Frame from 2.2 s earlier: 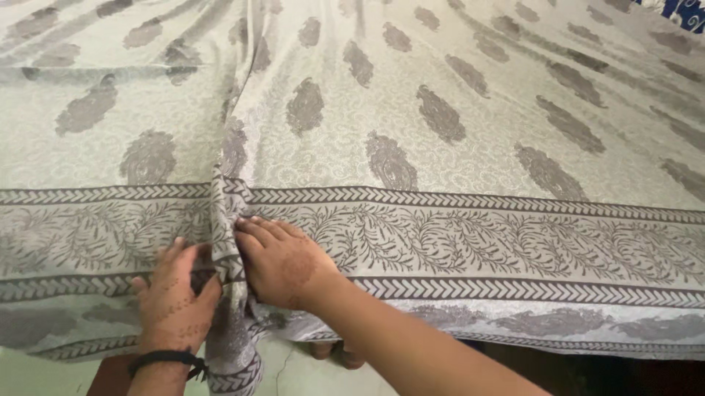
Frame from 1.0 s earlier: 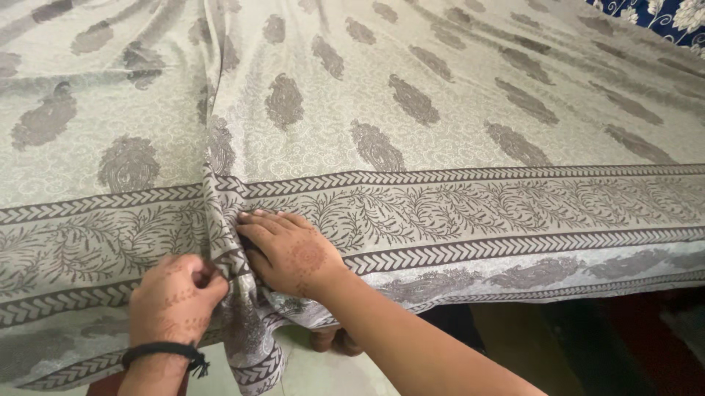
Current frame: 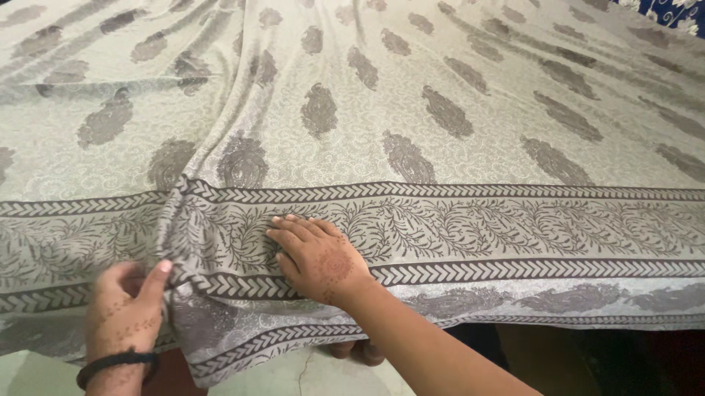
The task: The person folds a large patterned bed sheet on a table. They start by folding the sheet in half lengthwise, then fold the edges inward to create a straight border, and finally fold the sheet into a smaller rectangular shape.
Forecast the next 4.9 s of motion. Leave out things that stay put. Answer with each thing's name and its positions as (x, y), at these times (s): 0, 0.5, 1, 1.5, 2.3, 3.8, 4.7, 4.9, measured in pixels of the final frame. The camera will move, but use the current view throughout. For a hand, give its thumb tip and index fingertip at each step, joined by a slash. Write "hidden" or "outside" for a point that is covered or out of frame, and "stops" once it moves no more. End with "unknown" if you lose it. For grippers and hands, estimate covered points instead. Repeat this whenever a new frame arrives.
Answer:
grey paisley patterned bed sheet: (363, 154) (361, 154) (363, 154) (354, 154) (330, 159) stops
left hand: (163, 265)/(132, 269) (120, 284)/(110, 296) (288, 246)/(273, 221) (189, 239)/(155, 218) (176, 253)/(164, 237) (64, 286)/(39, 288) (111, 253)/(100, 223) (217, 248)/(197, 217)
right hand: (281, 259)/(272, 230) (280, 262)/(271, 232) (292, 239)/(307, 205) (259, 281)/(247, 242) (194, 266)/(181, 240) (210, 249)/(204, 240) (215, 251)/(200, 240) (216, 235)/(213, 214)

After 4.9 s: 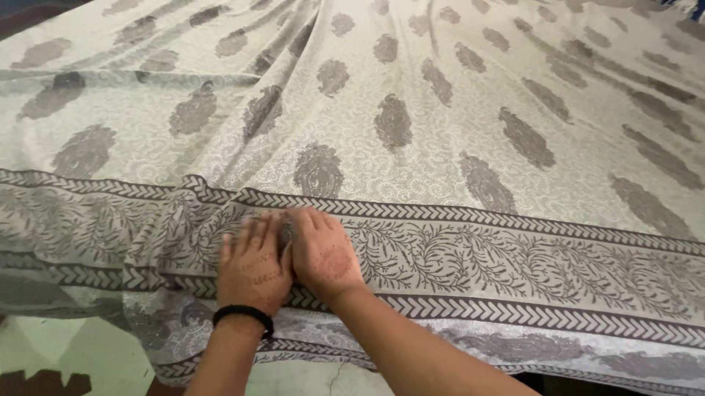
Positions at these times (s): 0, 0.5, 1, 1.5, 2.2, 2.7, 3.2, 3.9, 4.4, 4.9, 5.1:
grey paisley patterned bed sheet: (405, 171) (401, 170) (408, 165) (433, 152) (472, 145) (449, 150) (411, 152) (370, 154) (374, 161) (380, 165) (380, 161)
left hand: (290, 242)/(274, 210) (242, 239)/(224, 213) (253, 231)/(237, 205) (379, 223)/(366, 196) (398, 197)/(381, 175) (348, 214)/(342, 191) (228, 226)/(215, 205) (178, 241)/(194, 224) (169, 253)/(163, 239) (186, 267)/(170, 241) (180, 264)/(170, 245)
right hand: (294, 231)/(292, 210) (261, 241)/(266, 209) (326, 215)/(345, 194) (384, 198)/(389, 172) (420, 183)/(427, 164) (361, 209)/(359, 189) (242, 226)/(251, 199) (211, 227)/(210, 207) (212, 228)/(209, 211) (217, 227)/(214, 210) (218, 228)/(210, 213)

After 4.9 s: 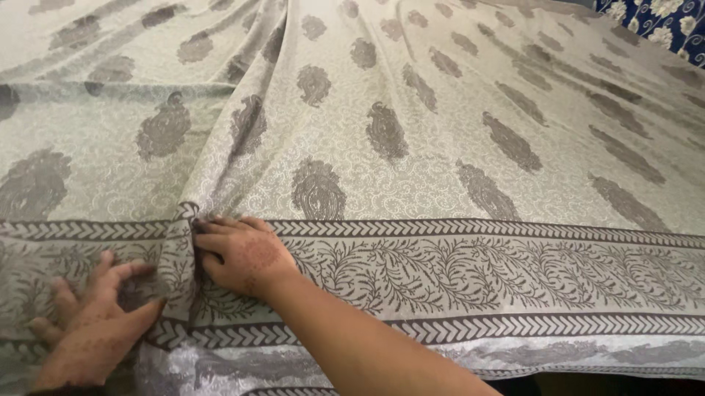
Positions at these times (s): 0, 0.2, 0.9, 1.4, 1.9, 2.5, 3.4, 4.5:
grey paisley patterned bed sheet: (369, 176) (369, 172) (358, 174) (352, 176) (349, 173) (343, 173) (335, 181) (308, 160)
left hand: (164, 303)/(142, 275) (157, 300)/(142, 279) (140, 300)/(122, 303) (90, 294)/(42, 275) outside/(5, 300) (21, 311)/outside (202, 274)/(181, 241) (206, 253)/(206, 221)
right hand: (203, 257)/(196, 238) (204, 258)/(192, 241) (207, 259)/(194, 245) (208, 263)/(190, 248) (209, 258)/(195, 252) (211, 256)/(197, 250) (239, 239)/(236, 212) (214, 238)/(238, 200)

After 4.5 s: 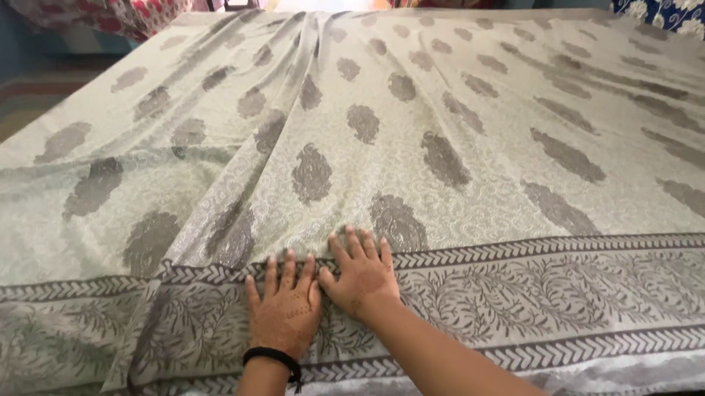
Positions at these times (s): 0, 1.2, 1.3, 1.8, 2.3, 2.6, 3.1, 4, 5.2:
grey paisley patterned bed sheet: (397, 192) (396, 149) (398, 152) (386, 153) (371, 153) (353, 154) (333, 151) (319, 150) (314, 152)
left hand: (314, 286)/(307, 256) (252, 226)/(227, 219) (255, 225)/(238, 222) (243, 227)/(233, 225) (234, 236)/(214, 226) (217, 243)/(202, 231) (217, 248)/(207, 226) (217, 247)/(205, 228) (185, 251)/(175, 243)
right hand: (324, 271)/(335, 234) (322, 213)/(302, 202) (310, 229)/(290, 215) (284, 234)/(281, 216) (287, 234)/(280, 215) (289, 231)/(273, 217) (274, 228)/(267, 217) (244, 244)/(237, 230) (246, 240)/(249, 219)

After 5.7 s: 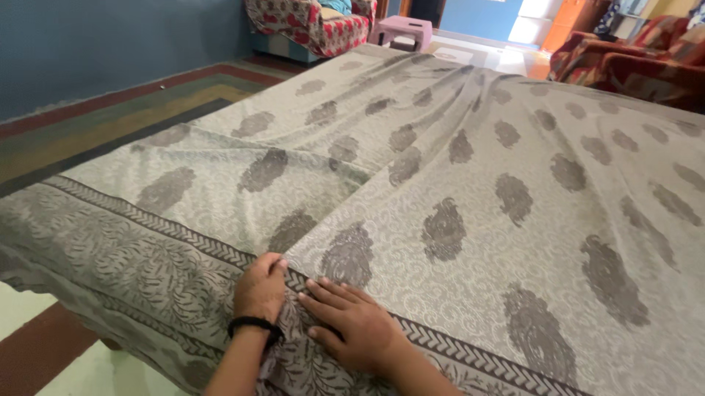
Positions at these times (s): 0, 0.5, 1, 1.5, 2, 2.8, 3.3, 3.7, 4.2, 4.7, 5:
grey paisley patterned bed sheet: (463, 215) (469, 221) (467, 234) (464, 235) (461, 234) (464, 239) (469, 241) (489, 233) (485, 232) (496, 233) (497, 234)
left hand: (285, 260)/(280, 259) (280, 283)/(293, 285) (306, 309)/(300, 299) (240, 272)/(228, 265) (229, 288)/(210, 302) (207, 315)/(178, 306) (284, 307)/(279, 287) (299, 299)/(288, 264) (438, 312)/(430, 279) (456, 307)/(450, 278) (391, 257)/(376, 236)
right hand: (314, 328)/(305, 294) (335, 290)/(340, 266) (339, 303)/(335, 289) (334, 308)/(326, 284) (311, 314)/(299, 288) (266, 389)/(265, 316) (336, 289)/(335, 261) (338, 345)/(325, 317) (445, 287)/(447, 271) (461, 278)/(457, 265) (457, 281)/(451, 269)

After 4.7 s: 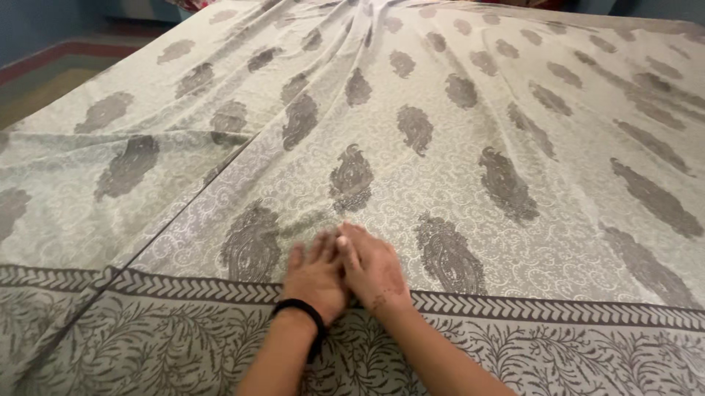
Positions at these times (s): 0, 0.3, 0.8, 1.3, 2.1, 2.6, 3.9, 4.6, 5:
grey paisley patterned bed sheet: (374, 185) (379, 185) (380, 183) (348, 189) (323, 196) (352, 187) (336, 199) (340, 198) (344, 198)
left hand: (351, 269)/(345, 241) (278, 235)/(261, 216) (296, 240)/(284, 216) (183, 268)/(174, 241) (129, 273)/(110, 246) (154, 275)/(137, 256) (58, 318)/(65, 324) (117, 335)/(122, 327) (76, 326)/(85, 319)
right hand: (342, 241)/(342, 227) (339, 245)/(338, 232) (326, 254)/(334, 230) (217, 285)/(229, 247) (186, 265)/(208, 231) (171, 293)/(161, 269) (141, 314)/(152, 279) stops

